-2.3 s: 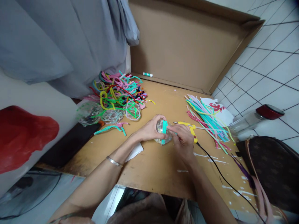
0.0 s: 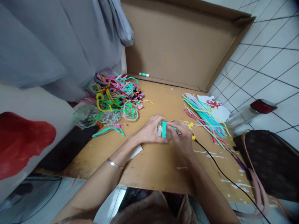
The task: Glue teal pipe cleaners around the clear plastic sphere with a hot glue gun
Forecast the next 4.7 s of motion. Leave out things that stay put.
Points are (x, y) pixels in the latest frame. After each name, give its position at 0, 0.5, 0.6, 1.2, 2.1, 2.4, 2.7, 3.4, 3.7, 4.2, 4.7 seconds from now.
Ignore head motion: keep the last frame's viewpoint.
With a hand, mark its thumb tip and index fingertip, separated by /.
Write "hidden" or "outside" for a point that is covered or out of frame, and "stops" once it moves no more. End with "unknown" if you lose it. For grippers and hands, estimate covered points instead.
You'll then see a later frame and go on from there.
yellow hot glue gun: (189, 124) (189, 124) (189, 124) (189, 124) (189, 124) (189, 124) (189, 124) (186, 125) (186, 126) (186, 126) (190, 116)
left hand: (159, 143)/(159, 123) (159, 139)/(158, 122) (159, 140)/(158, 122) (159, 141)/(161, 126) (159, 137)/(156, 121) (159, 138)/(157, 123) (159, 140)/(159, 123) (158, 138)/(156, 122) (158, 136)/(154, 121) (158, 134)/(153, 120) (157, 133)/(153, 119)
right hand: (162, 127)/(158, 126) (162, 128)/(157, 125) (162, 129)/(157, 125) (163, 126)/(162, 126) (176, 122)/(177, 116) (162, 128)/(161, 124) (161, 119)/(161, 129) (164, 118)/(162, 116) (178, 122)/(183, 124) (176, 128)/(181, 130) (179, 121)/(186, 121)

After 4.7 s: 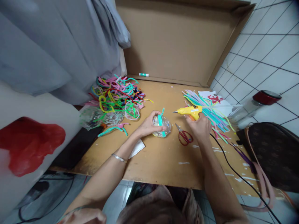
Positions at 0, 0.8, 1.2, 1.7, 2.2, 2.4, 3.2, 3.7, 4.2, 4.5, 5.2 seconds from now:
yellow hot glue gun: (191, 112) (184, 114) stops
right hand: (180, 117)/(187, 117) (179, 120)/(182, 120) (180, 121)/(182, 119) (180, 121)/(182, 121) (181, 121)/(183, 122) (181, 121)/(183, 121) (182, 121)/(183, 121) (181, 121)/(182, 118) (182, 121)/(182, 120) stops

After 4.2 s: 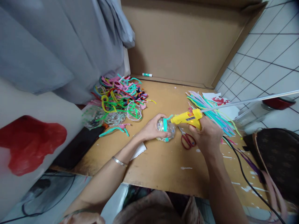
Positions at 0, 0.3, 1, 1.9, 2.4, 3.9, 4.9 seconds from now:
yellow hot glue gun: (189, 118) (189, 117) (189, 117) (193, 122) stops
right hand: (186, 125)/(186, 123) (186, 124)/(186, 125) (186, 125)/(187, 124) (182, 125)/(192, 126) (170, 121)/(168, 119) (167, 123)/(165, 123) (167, 129)/(165, 129)

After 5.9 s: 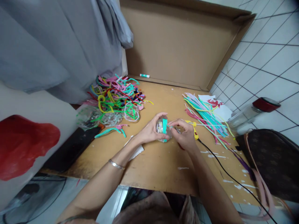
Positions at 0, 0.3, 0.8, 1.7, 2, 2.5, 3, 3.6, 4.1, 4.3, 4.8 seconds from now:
left hand: (162, 140)/(160, 116) (162, 138)/(159, 117) (162, 137)/(159, 120) (163, 137)/(160, 125) (162, 136)/(160, 125) (162, 137)/(160, 126) (161, 146)/(160, 125) (162, 140)/(160, 124) (161, 135)/(157, 120) stops
right hand: (164, 129)/(162, 129) (164, 129)/(162, 129) (164, 130)/(163, 130) (163, 129)/(162, 130) (163, 130)/(161, 131) (163, 130)/(162, 130) (163, 129)/(161, 130) (162, 128)/(160, 128) (166, 124)/(164, 123) (163, 125)/(162, 126) (162, 127)/(161, 132)

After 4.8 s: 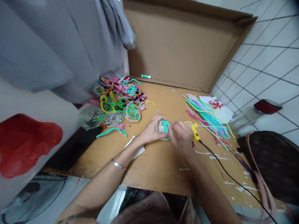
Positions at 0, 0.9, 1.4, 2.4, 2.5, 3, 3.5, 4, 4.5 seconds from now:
yellow hot glue gun: (192, 125) (192, 125) (193, 127) (188, 117) (187, 117) stops
left hand: (161, 135)/(160, 122) (160, 131)/(154, 119) (158, 130)/(152, 119) (159, 131)/(154, 120) stops
right hand: (163, 128)/(163, 133) (183, 120)/(182, 121) (179, 128)/(186, 129) (178, 124)/(182, 122) stops

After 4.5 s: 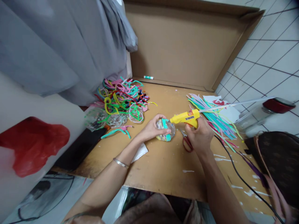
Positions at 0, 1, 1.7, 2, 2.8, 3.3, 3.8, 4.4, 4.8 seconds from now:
yellow hot glue gun: (187, 118) (187, 118) (188, 118) (188, 118) (191, 117) (190, 120) (190, 124) (193, 125) (193, 125)
right hand: (182, 125)/(184, 122) (183, 125)/(184, 124) (184, 125)/(184, 123) (185, 126)/(185, 124) (183, 123)/(187, 125) (180, 124)/(184, 127) (179, 126)/(186, 127) (166, 127)/(165, 128) (167, 127)/(165, 129)

